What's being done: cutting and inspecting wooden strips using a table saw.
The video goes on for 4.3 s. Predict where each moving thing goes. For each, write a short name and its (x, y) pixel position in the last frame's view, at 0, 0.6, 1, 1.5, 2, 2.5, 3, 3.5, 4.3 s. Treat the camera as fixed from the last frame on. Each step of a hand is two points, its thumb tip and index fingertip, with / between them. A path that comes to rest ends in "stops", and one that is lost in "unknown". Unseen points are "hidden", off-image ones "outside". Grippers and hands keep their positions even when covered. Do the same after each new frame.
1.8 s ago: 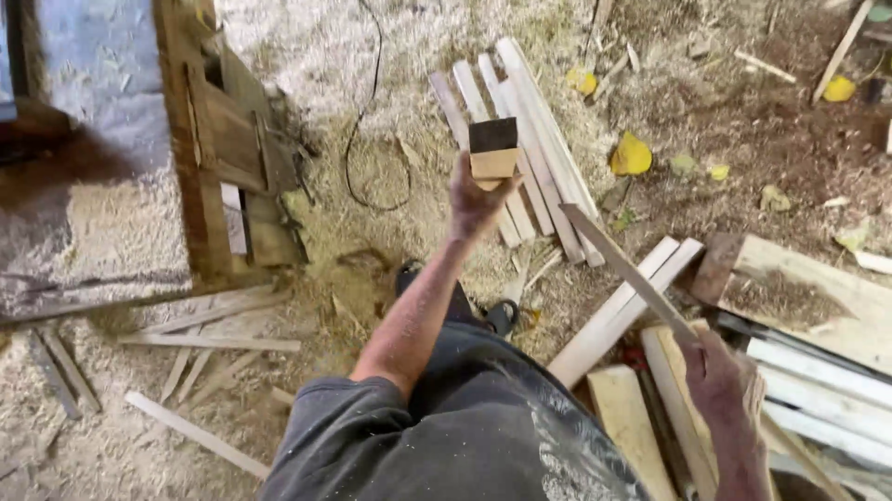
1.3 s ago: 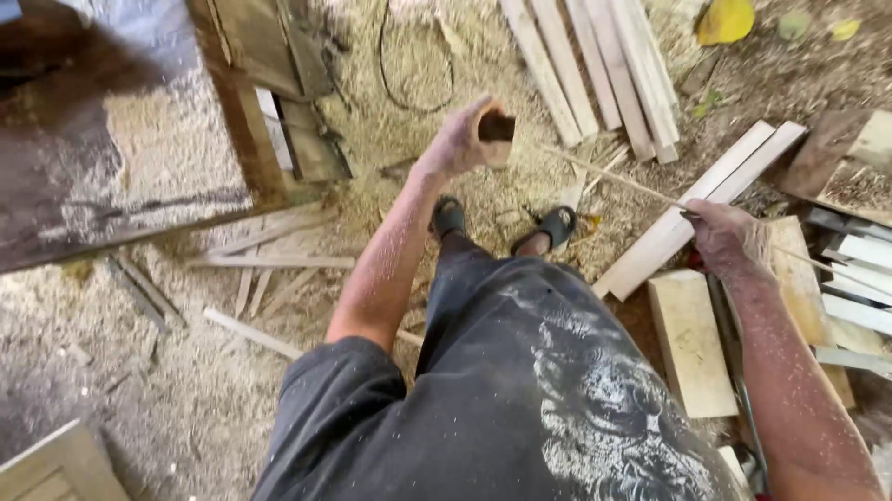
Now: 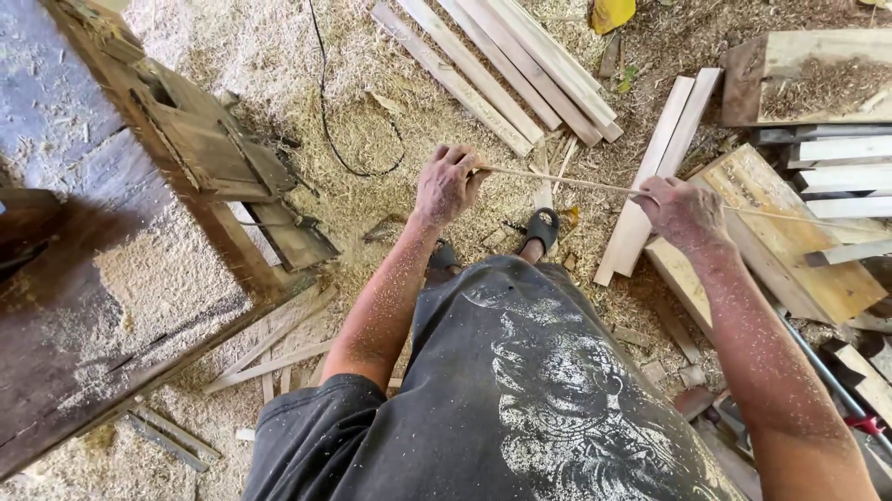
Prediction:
thin flexible wooden strip: (662, 198) (686, 230) (669, 246) (696, 194) (677, 216) (682, 213) (682, 209) (680, 208) (645, 208)
left hand: (488, 172)/(482, 164) (485, 165)/(465, 154) (486, 164)/(467, 152) (489, 171)/(474, 163) (489, 167)/(469, 161) (489, 168)/(469, 161) (485, 165)/(463, 158) (486, 166)/(464, 159) (496, 181)/(479, 169)
right hand: (635, 196)/(648, 195) (675, 236)/(697, 251) (665, 253)/(682, 270) (689, 205)/(710, 224) (672, 223)/(691, 241) (674, 217)/(692, 232) (669, 212)/(688, 226) (669, 213)/(691, 218) (626, 215)/(620, 204)

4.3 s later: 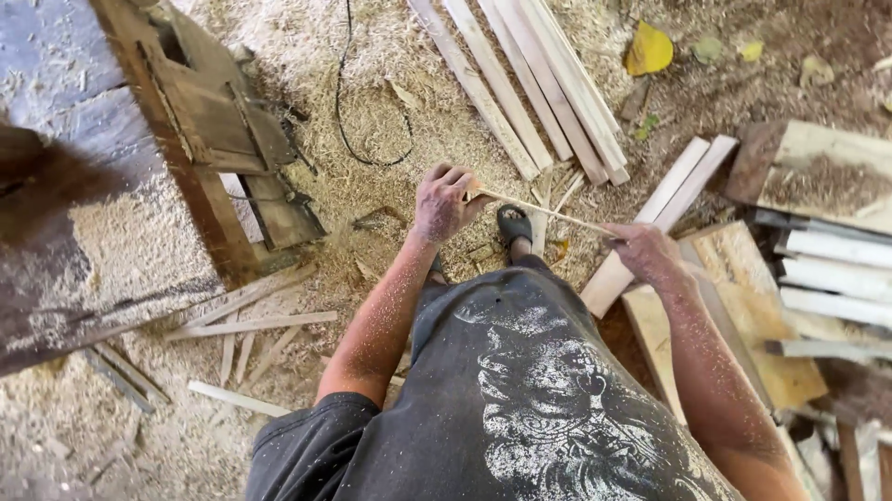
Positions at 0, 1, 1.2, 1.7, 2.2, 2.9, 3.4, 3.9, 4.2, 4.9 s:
thick wooden batten: (467, 191) (471, 221) (467, 217) (490, 210) (494, 210) (487, 215) stops
thin flexible wooden strip: (627, 239) (644, 220) (678, 216) (666, 209) (656, 203) (646, 196) (667, 194) (629, 172) (592, 166) (540, 161)
left hand: (491, 198)/(476, 185) (482, 231)/(434, 195) (474, 224)/(428, 198) (462, 227)/(444, 204) (459, 230)/(448, 200) (459, 239)/(446, 210) (451, 238)/(439, 210) (453, 243)/(442, 216) (452, 236)/(441, 210) (454, 234)/(445, 212)
right hand: (605, 240)/(599, 228) (639, 227)/(648, 222) (648, 222)/(663, 217) (660, 215)/(667, 208) (639, 211)/(650, 209) (632, 203)/(637, 197) (643, 201)/(641, 196) (603, 175)/(611, 173) (556, 181)/(567, 180) (513, 186)/(514, 184)

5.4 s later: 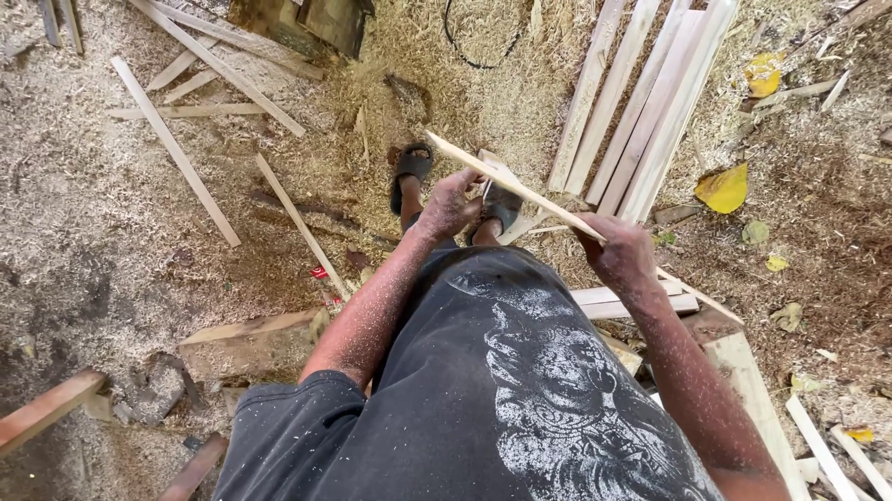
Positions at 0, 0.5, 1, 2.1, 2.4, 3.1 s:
thick wooden batten: (499, 188) (497, 185) (493, 181) (686, 163) (675, 217) (675, 217)
thin flexible wooden strip: (592, 232) (614, 256) (603, 254) (538, 287) (513, 314) (565, 280)
left hand: (482, 199)/(488, 177) (482, 195)/(489, 164) (478, 192)/(482, 162) (675, 218)/(710, 203) (550, 283)/(573, 277) (440, 133)/(434, 99)
right hand: (573, 229)/(572, 223) (590, 245)/(591, 244) (572, 233)/(576, 238) (523, 280)/(510, 285) (497, 300)/(487, 301) (564, 267)/(569, 271)

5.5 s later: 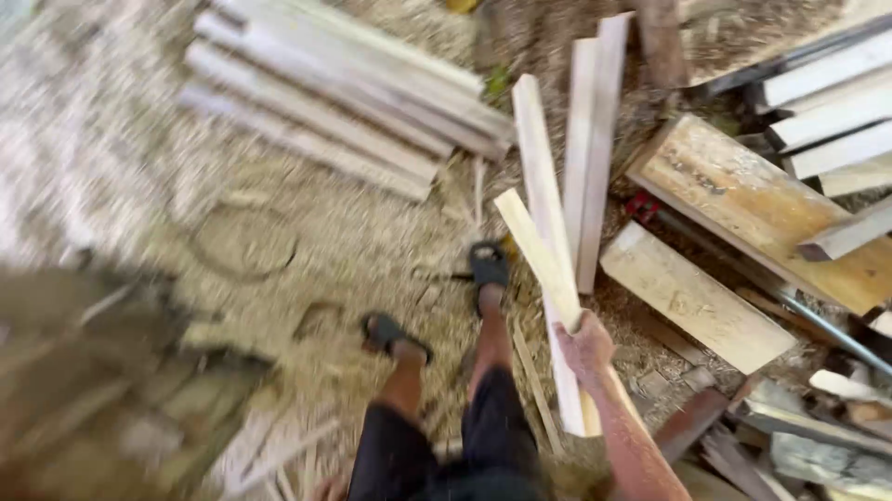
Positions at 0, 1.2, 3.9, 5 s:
thick wooden batten: (552, 250) outside (71, 413) (8, 423)
thin flexible wooden strip: (571, 320) (295, 415) (200, 152) (72, 238)
left hand: (340, 468)/(339, 468) outside outside outside
right hand: (554, 332)/(575, 324) (298, 480)/(324, 399) (278, 220)/(313, 212) (125, 293)/(164, 262)

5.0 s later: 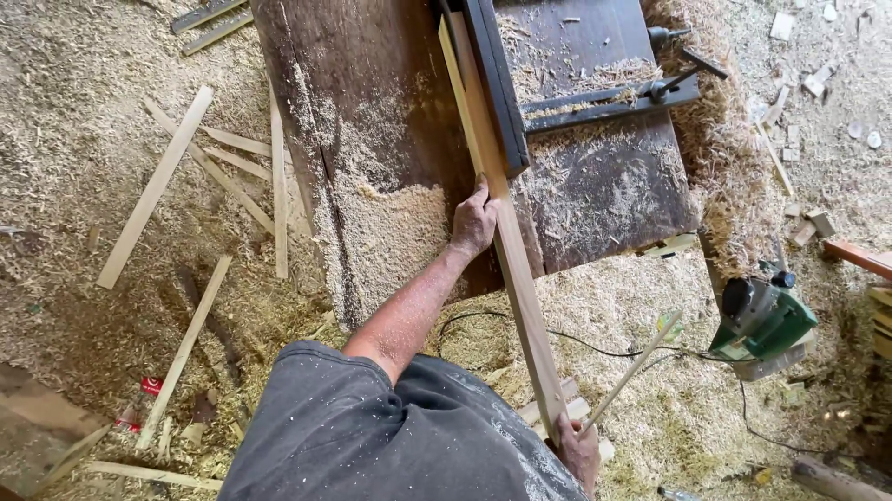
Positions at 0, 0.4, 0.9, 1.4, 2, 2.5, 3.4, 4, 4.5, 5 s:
thick wooden batten: (505, 230) (501, 184) (496, 175) (491, 145) (487, 117) (481, 109) (476, 83) (487, 135) (486, 136) (465, 85)
thin flexible wooden strip: (596, 415) (587, 362) (586, 355) (568, 309) (551, 282) (553, 257) (532, 216) (586, 336) (563, 345) (539, 301)
left hand: (495, 199)/(478, 172) (491, 144)/(474, 122) (513, 227)/(490, 192) (504, 186)/(478, 156) (510, 185)/(484, 150) (518, 212)/(490, 177) (502, 169)/(480, 132) (512, 186)/(485, 153) (507, 180)/(483, 144) (499, 171)/(482, 149)
right hand: (563, 416)/(563, 425) (557, 367)/(559, 370) (554, 361)/(557, 362) (547, 320)/(551, 320) (533, 289)/(537, 286) (531, 278)/(534, 272) (517, 216)/(527, 211) (584, 358)/(586, 335) (573, 359)/(555, 364) (551, 317)/(541, 328)

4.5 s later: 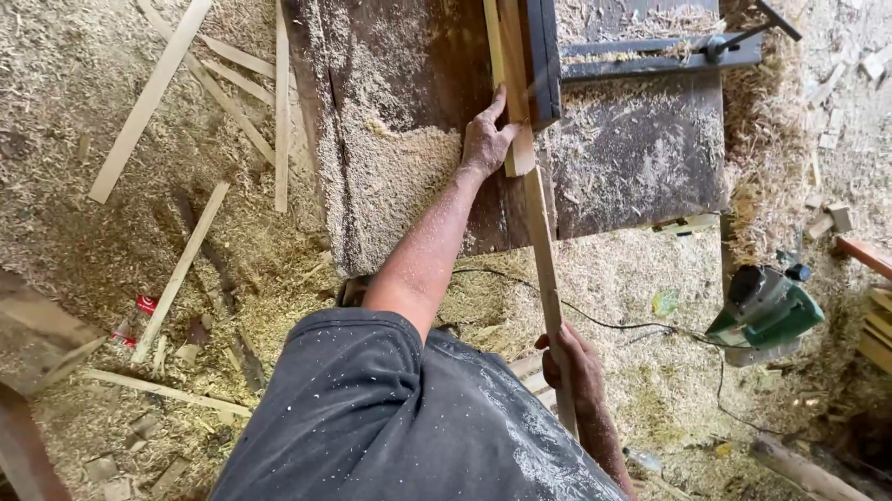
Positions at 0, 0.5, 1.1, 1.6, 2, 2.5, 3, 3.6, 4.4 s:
thick wooden batten: (505, 70) (489, 1) outside outside outside outside outside outside (700, 279)
thin flexible wooden strip: (552, 313) (535, 265) (520, 193) (509, 130) (525, 99) outside outside (394, 115) outside
left hand: (519, 126)/(498, 79) (511, 115)/(496, 86) (503, 57)/(486, 73) outside outside outside outside outside (658, 379)/(652, 378)
right hand: (561, 329)/(541, 330) (545, 283)/(532, 293) (528, 205)/(513, 230) (517, 126)/(506, 151) (533, 59)/(524, 93) outside outside (393, 147)/(411, 113) (406, 474)/(431, 473)

